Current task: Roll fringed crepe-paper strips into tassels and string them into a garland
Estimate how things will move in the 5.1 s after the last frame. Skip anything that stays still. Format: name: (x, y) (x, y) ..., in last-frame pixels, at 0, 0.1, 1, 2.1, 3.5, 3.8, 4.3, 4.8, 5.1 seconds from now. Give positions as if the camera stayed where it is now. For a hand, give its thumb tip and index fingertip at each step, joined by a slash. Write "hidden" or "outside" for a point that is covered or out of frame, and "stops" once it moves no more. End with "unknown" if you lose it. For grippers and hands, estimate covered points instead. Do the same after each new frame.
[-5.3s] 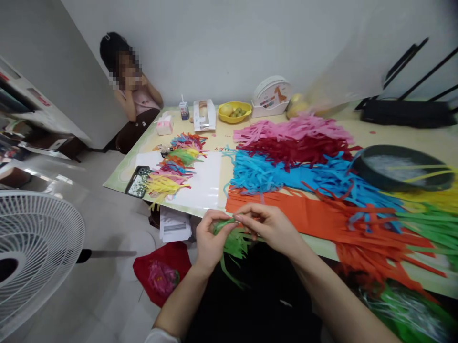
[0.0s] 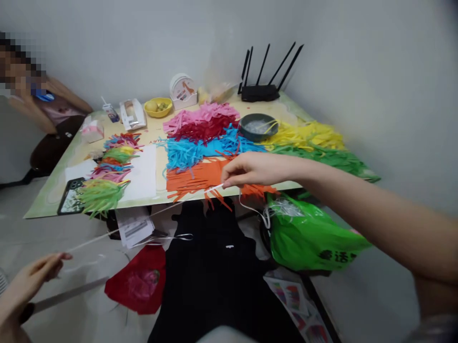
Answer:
green fringed paper tassel: (102, 194) (102, 194) (102, 194) (102, 194) (102, 194) (102, 194) (95, 196) (95, 191) (91, 190)
thin white string: (147, 216) (174, 219) (227, 187) (190, 180) (174, 196) (165, 198) (153, 205) (150, 204) (152, 201)
right hand: (222, 188)/(229, 192) (211, 201)/(213, 206) (261, 140)/(265, 136) (192, 179)/(192, 178) (175, 191)/(175, 192) (164, 195)/(166, 201) (153, 203)/(157, 209) (149, 198)/(154, 205) (151, 195)/(154, 202)

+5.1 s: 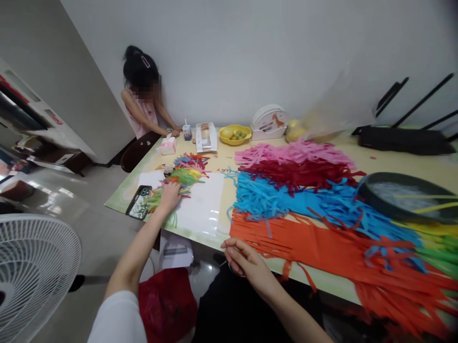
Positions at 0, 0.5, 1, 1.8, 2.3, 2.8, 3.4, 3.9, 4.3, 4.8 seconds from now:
green fringed paper tassel: (157, 198) (167, 214) hidden hidden hidden hidden hidden hidden hidden hidden
bunch of multicolored paper tassels: (170, 192) (178, 204) (161, 212) (306, 299) (315, 274) (320, 262) (294, 245) (293, 236) (283, 241) (299, 255)
thin white string: (224, 250) (228, 234) hidden hidden hidden hidden hidden hidden (320, 232) (300, 219)
left hand: (179, 192)/(182, 188) (176, 188)/(175, 185) (153, 192)/(150, 191) (284, 238)/(276, 231) (292, 242)/(293, 236) (297, 248)/(312, 244) (276, 232)/(286, 229) (285, 235)/(290, 232) (274, 233)/(283, 230) (286, 216)/(278, 212)
right hand: (227, 245)/(223, 249) (214, 208)/(211, 208) (189, 190)/(193, 185) (296, 233)/(284, 231) (312, 252)/(302, 227) (316, 246)/(297, 230) (302, 234)/(290, 225) (301, 239)/(288, 222) (328, 219)/(324, 219) (304, 210)/(293, 204)

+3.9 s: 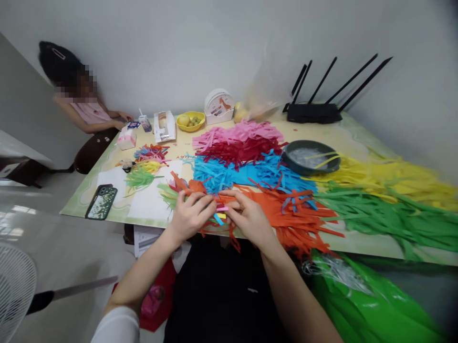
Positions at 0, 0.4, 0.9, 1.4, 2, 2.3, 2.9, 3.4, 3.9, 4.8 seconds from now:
bunch of multicolored paper tassels: (209, 207) (210, 212) (213, 220) (214, 219) (214, 218) (212, 213) (214, 208) (214, 211) (220, 206) (218, 209)
thin white string: hidden (235, 199) (220, 192) (218, 188) (222, 186) (221, 192) (222, 192) hidden hidden hidden
left hand: (212, 207)/(216, 205) (211, 208)/(217, 204) (211, 192)/(210, 190) (213, 193)/(211, 192) (210, 191)/(208, 188) (208, 191)/(209, 188) (209, 193)/(212, 189) (213, 202)/(223, 198) (214, 198)/(227, 195) (220, 188)/(217, 188)
right hand: (223, 207)/(218, 196) (236, 188)/(239, 188) (219, 184)/(218, 181) (216, 184)/(215, 183) (223, 186)/(220, 186) (224, 196)/(219, 197) (225, 196)/(221, 199) (224, 191)/(221, 190) (224, 184)/(227, 188) (222, 179)/(222, 182)

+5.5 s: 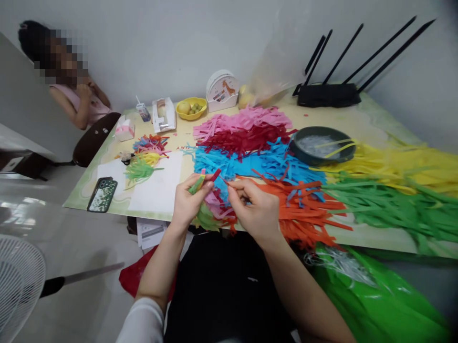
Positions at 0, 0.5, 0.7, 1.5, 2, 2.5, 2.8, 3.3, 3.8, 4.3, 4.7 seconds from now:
bunch of multicolored paper tassels: (213, 204) (217, 204) (220, 205) (203, 204) (206, 205) (211, 205) (212, 205) (219, 206) (201, 196) (211, 207) (214, 214)
thin white string: (226, 183) (227, 186) (227, 188) (228, 193) (217, 187) (220, 188) (219, 189) (245, 177) (269, 167) (219, 182) (220, 180)
left hand: (214, 183)/(214, 177) (218, 190)/(223, 187) (221, 193)/(226, 192) (197, 170)/(197, 172) (202, 180)/(203, 175) (207, 184)/(209, 182) (208, 183)/(209, 181) (218, 197)/(223, 192) (199, 174)/(197, 175) (207, 182)/(204, 182) (207, 185)/(205, 181)
right hand: (230, 189)/(226, 192) (226, 188)/(225, 185) (225, 187)/(222, 185) (236, 168)/(237, 168) (220, 190)/(218, 192) (221, 193)/(221, 195) (221, 192)/(221, 196) (219, 189)/(219, 187) (314, 140)/(316, 145) (221, 183)/(218, 184) (223, 184)/(220, 184)

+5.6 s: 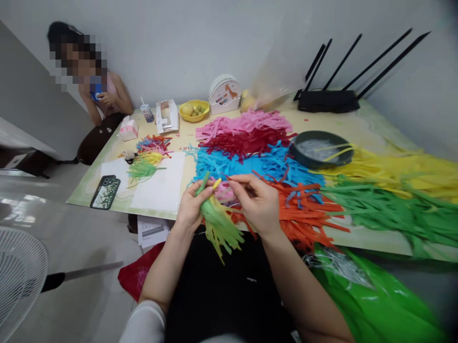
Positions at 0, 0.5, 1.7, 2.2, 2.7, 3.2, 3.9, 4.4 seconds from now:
bunch of multicolored paper tassels: (220, 214) (217, 208) (217, 208) (218, 208) (216, 206) (217, 206) stops
thin white string: (228, 180) (224, 191) (226, 190) (226, 190) (224, 188) (225, 186) (245, 179) (262, 174)
left hand: (216, 188)/(213, 185) (211, 186)/(211, 180) (213, 185)/(213, 183) (213, 186)/(213, 184) (215, 190)/(215, 187) (216, 189)/(216, 185) (221, 196)/(227, 196) (214, 195)/(218, 193)
right hand: (230, 185)/(225, 185) (227, 194)/(222, 196) (227, 194)/(224, 197) (228, 195)/(224, 197) (226, 193)/(225, 196) (226, 190)/(224, 194) (225, 194)/(219, 189) (297, 153)/(295, 157)

